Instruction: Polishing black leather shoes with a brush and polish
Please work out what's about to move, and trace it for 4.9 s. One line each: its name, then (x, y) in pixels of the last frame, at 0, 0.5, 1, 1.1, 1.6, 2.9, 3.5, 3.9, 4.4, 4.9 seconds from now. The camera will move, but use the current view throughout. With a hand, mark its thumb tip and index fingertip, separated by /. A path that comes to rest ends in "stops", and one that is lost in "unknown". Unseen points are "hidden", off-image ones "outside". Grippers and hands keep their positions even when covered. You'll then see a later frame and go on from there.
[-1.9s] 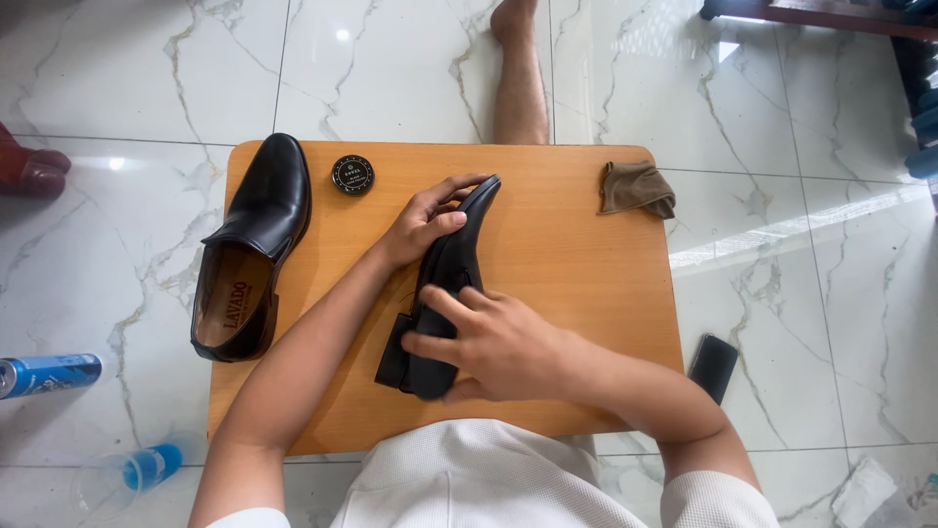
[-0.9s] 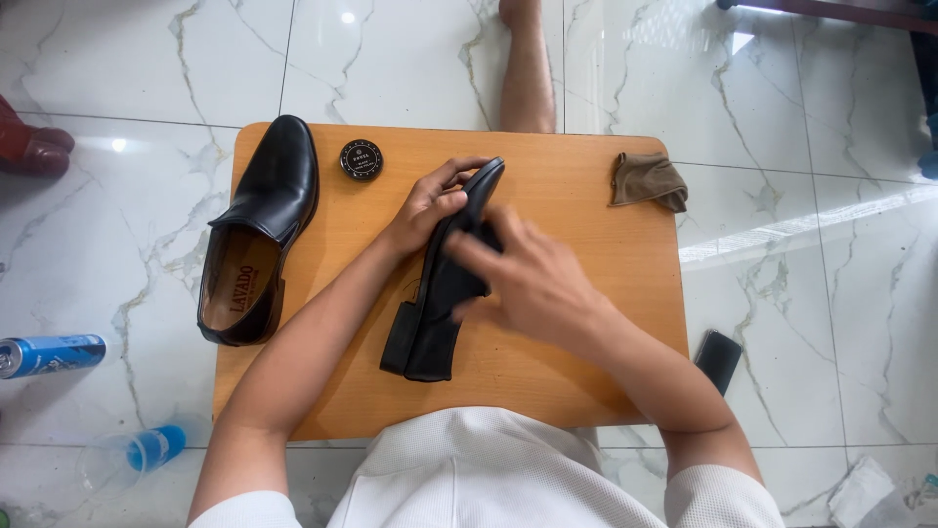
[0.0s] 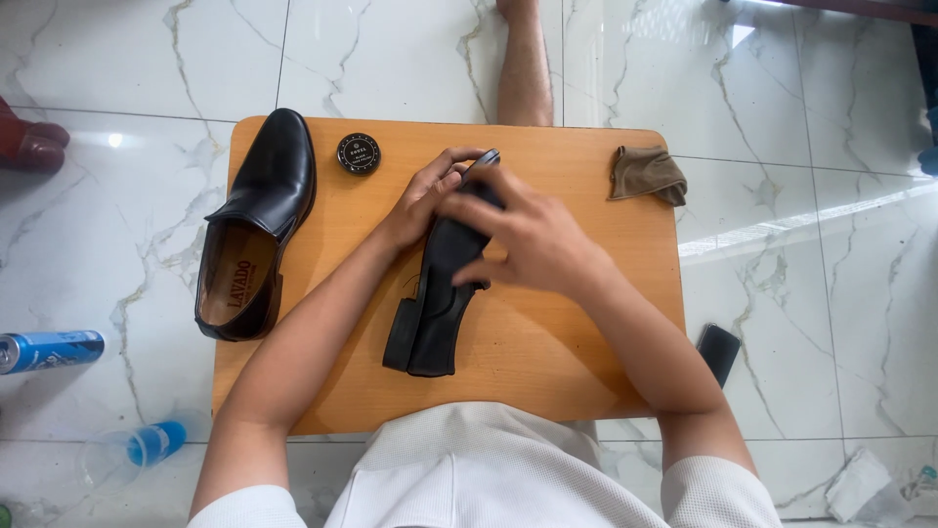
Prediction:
black oval shoe brush: (463, 227) (492, 169) (492, 169) (495, 164) (478, 185) (485, 169) (490, 176) (490, 186) (503, 156) (514, 142)
left hand: (456, 171)/(486, 151) (445, 170)/(471, 139) (440, 169)/(464, 138) (435, 169)/(460, 137) (427, 166)/(453, 138) (433, 171)/(454, 146) (443, 177)/(465, 153) (446, 173)/(468, 150) (454, 179)/(474, 151) (448, 175)/(466, 156)
right hand: (449, 283)/(438, 202) (471, 209)/(498, 131) (470, 201)/(499, 131) (476, 197)/(501, 131) (461, 219)/(480, 146) (462, 201)/(487, 131) (465, 209)/(491, 136) (462, 221)/(491, 145) (493, 181)/(511, 130) (494, 172)/(522, 111)

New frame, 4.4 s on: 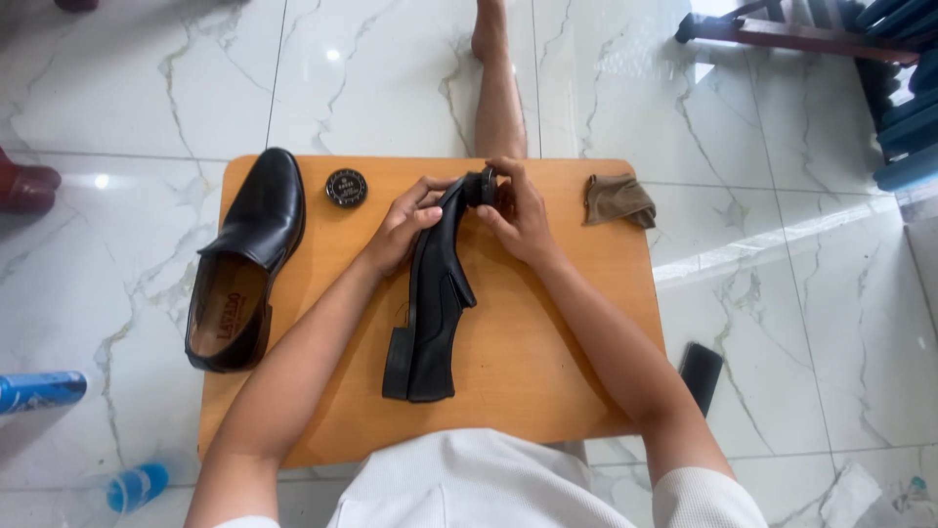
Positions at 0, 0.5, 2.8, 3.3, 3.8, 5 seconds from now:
black leather loafer: (435, 289) (435, 284) (459, 270) (459, 270) (459, 270) (441, 253)
black oval shoe brush: (484, 186) (494, 174) (488, 183) (487, 184) (493, 186) (470, 222)
right hand: (475, 209)/(491, 163) (476, 201)/(500, 146) (469, 200)/(488, 156) (470, 201)/(485, 159) (474, 203)/(490, 160) (465, 244)/(465, 196)

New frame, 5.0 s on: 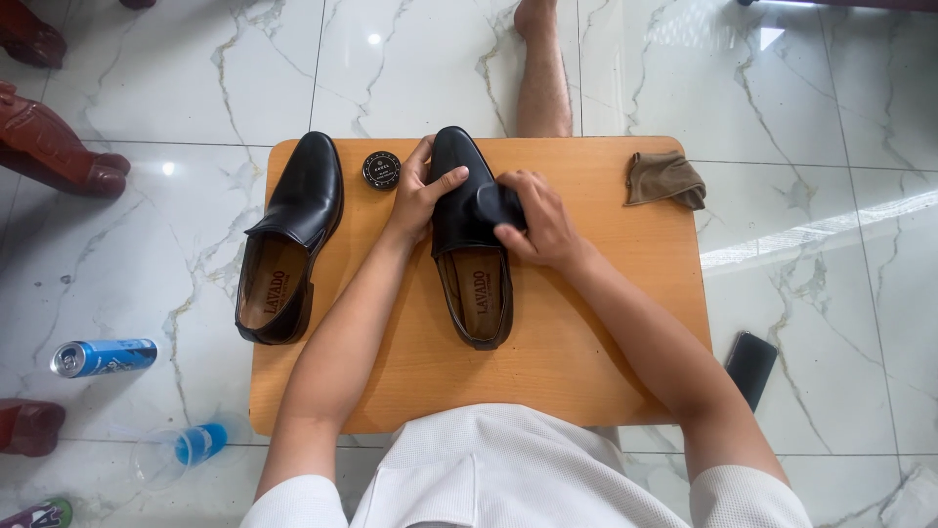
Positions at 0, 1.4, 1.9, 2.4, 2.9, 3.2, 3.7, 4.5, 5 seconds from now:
black leather loafer: (469, 239) (477, 262) stops
black oval shoe brush: (498, 207) (510, 180) (508, 180) (508, 164) (508, 167) (509, 172) (509, 183) (512, 181) (514, 166)
left hand: (463, 167)/(453, 143) (475, 185)/(475, 169) (474, 184)/(477, 170) (475, 186)/(478, 174) (478, 185)/(482, 173) stops
right hand: (493, 229)/(494, 181) (506, 197)/(513, 166) (501, 201)/(511, 168) (504, 177)/(517, 154) (496, 185)/(515, 152) (502, 188)/(515, 160) (503, 199)/(510, 167) (505, 198)/(513, 165) (512, 179)/(521, 156)

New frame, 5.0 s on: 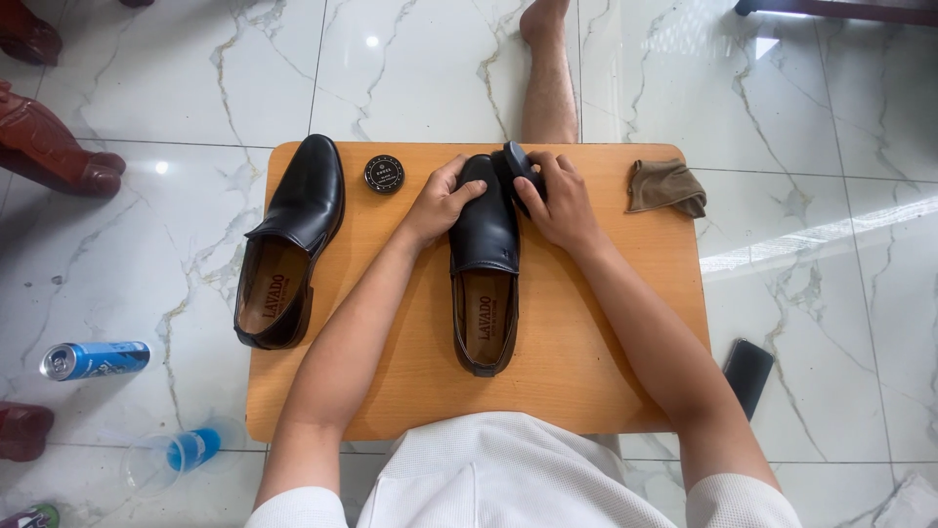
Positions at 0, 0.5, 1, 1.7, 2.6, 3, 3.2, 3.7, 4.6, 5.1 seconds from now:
black oval shoe brush: (520, 169) (517, 177) (523, 166) (515, 178) (510, 193) (521, 168) stops
right hand: (518, 182)/(527, 159) (516, 196)/(520, 166) (514, 182)/(529, 156) (508, 198)/(520, 157) (505, 212)/(513, 168) (514, 186)/(525, 154) stops

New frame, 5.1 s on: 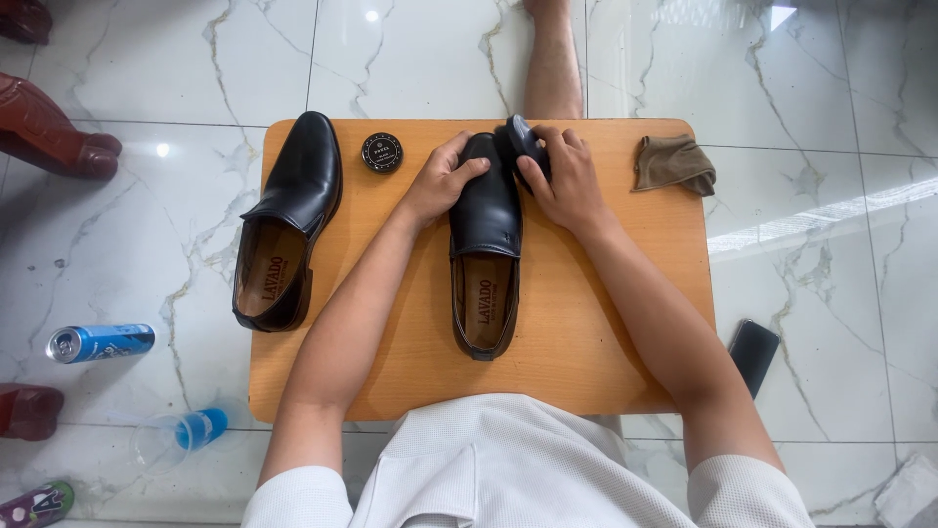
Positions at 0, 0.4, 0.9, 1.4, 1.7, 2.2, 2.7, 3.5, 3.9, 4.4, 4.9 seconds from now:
black leather loafer: (485, 246) (485, 245) (485, 245) (484, 248) (484, 244) (487, 244) (491, 232) stops
black oval shoe brush: (526, 145) (525, 147) (524, 148) (513, 177) (520, 152) (544, 189) (497, 281) (515, 250) (519, 237) (535, 227) (502, 287)
left hand: (491, 159)/(492, 154) (493, 162)/(493, 153) (492, 159)/(492, 155) (485, 157)/(491, 156) (484, 154)/(482, 116) (479, 223)/(505, 168) (485, 203)/(499, 174) stops
right hand: (521, 160)/(532, 132) (521, 163)/(531, 133) (518, 163)/(532, 131) (502, 197)/(511, 147) (515, 167)/(528, 140) (534, 206)/(550, 169) (486, 303)/(496, 247) (504, 275)/(516, 223) (509, 264)/(527, 210) (516, 255)/(537, 189) (497, 314)/(491, 250)

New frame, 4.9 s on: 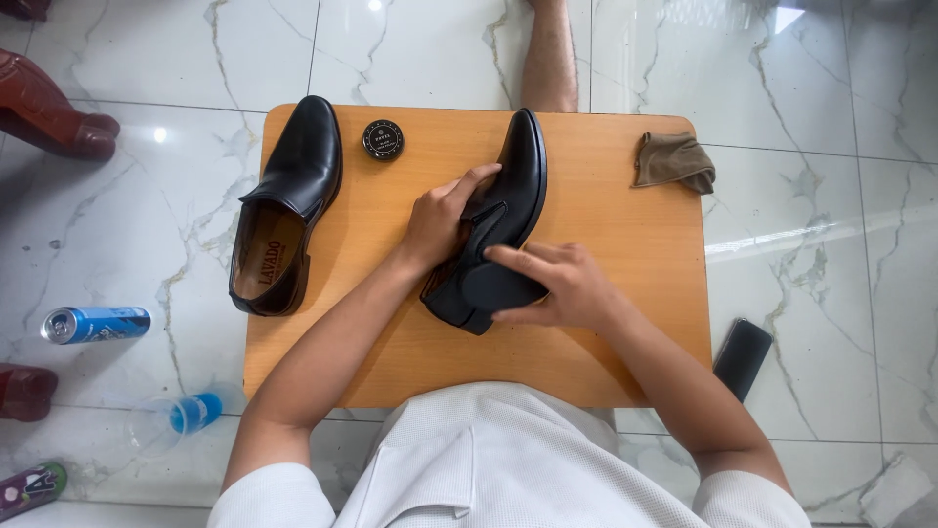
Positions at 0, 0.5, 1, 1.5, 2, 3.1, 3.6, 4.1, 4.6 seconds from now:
black leather loafer: (494, 226) (490, 226) (489, 229) (497, 242) (504, 248) (503, 250) stops
black oval shoe brush: (500, 286) (543, 225) (518, 257) (509, 275) (548, 221) (559, 211) (537, 241) (519, 239) (498, 291)
left hand: (478, 200)/(499, 168) (480, 206)/(497, 172) (481, 210)/(497, 174) (487, 220)/(507, 185) (504, 222)/(522, 188) (497, 219)/(517, 189) stops
right hand: (494, 313)/(489, 249) (529, 263)/(541, 196) (511, 295)/(515, 223) (498, 311)/(479, 256) (520, 263)/(517, 203) (539, 250)/(548, 185) (519, 279)/(509, 221) (498, 281)/(499, 220) (478, 326)/(467, 274)

